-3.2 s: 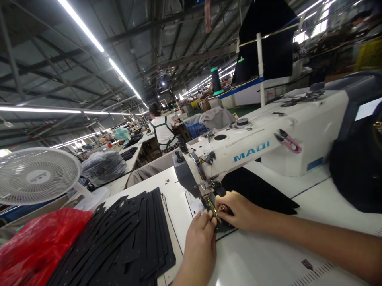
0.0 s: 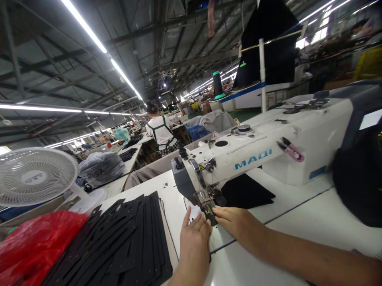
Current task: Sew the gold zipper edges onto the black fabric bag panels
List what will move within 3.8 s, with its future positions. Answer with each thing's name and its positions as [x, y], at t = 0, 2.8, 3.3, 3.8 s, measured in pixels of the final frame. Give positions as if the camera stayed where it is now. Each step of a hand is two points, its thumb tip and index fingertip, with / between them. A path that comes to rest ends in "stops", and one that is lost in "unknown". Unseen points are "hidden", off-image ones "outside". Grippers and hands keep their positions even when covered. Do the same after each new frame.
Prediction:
black fabric panel with gold zipper and trim: [239, 195] [269, 221] [273, 232] [276, 243]
left hand: [207, 225]/[214, 227] [213, 273]/[221, 268] unknown

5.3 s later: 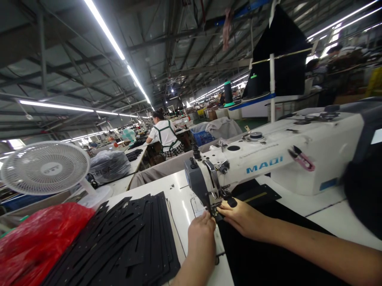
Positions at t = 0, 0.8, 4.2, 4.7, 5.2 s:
black fabric panel with gold zipper and trim: [275, 242] [292, 244] outside outside outside
left hand: [210, 223]/[217, 222] [254, 265]/[252, 271] unknown
right hand: [226, 217]/[217, 217] outside/[260, 246] outside unknown

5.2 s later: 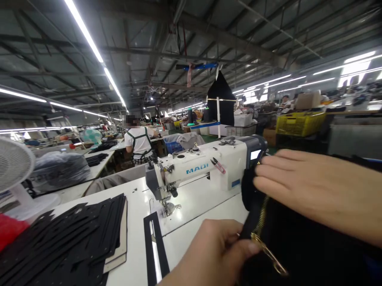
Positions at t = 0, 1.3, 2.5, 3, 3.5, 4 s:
black fabric panel with gold zipper: [304, 246] [235, 247] [232, 239] [229, 242] [225, 245] [225, 254]
black slotted zipper trim strip: [155, 250] [155, 250] [155, 250] [157, 272] [160, 263] [176, 266]
left hand: [260, 243]/[260, 258] [200, 259]/[189, 212] [202, 262]/[184, 213] outside/[165, 264] [150, 261]/[159, 237] [158, 238]/[169, 220]

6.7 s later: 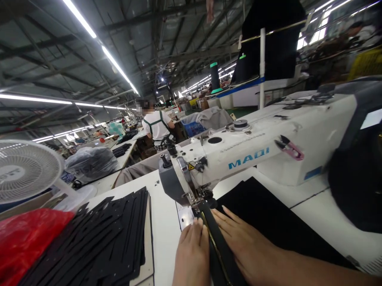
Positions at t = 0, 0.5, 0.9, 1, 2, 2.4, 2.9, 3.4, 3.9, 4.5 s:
black fabric panel with gold zipper: [263, 234] [260, 236] [264, 244] [265, 245] [278, 251] [283, 248] [258, 220] [246, 205] [243, 204] [243, 210]
black slotted zipper trim strip: [217, 248] [219, 253] [220, 259] [220, 260] [215, 253] [217, 251] [208, 227] [204, 211] [198, 214] [202, 216]
left hand: [200, 234]/[208, 226] [202, 235]/[209, 226] [202, 237]/[209, 228] [202, 236]/[208, 229] [208, 274]/[219, 255] [210, 274]/[223, 261] [201, 245]/[213, 234] [195, 227]/[205, 225] [197, 240]/[195, 259] [193, 245]/[195, 228]

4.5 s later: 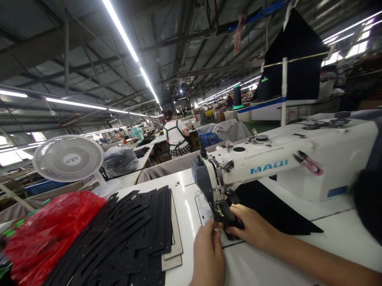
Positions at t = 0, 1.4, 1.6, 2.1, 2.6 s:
black fabric panel with gold zipper: [263, 211] [264, 212] [263, 208] [255, 197] [258, 199]
black slotted zipper trim strip: [223, 211] [224, 215] [223, 211] [221, 203] [221, 205]
left hand: [215, 233]/[217, 220] [224, 241]/[234, 234] [226, 235]/[236, 233] [221, 221]/[224, 219] [221, 219]/[225, 220]
right hand: [232, 228]/[228, 224] [248, 247]/[236, 245] [248, 244]/[237, 243] [239, 224]/[229, 224] [231, 219]/[221, 221]

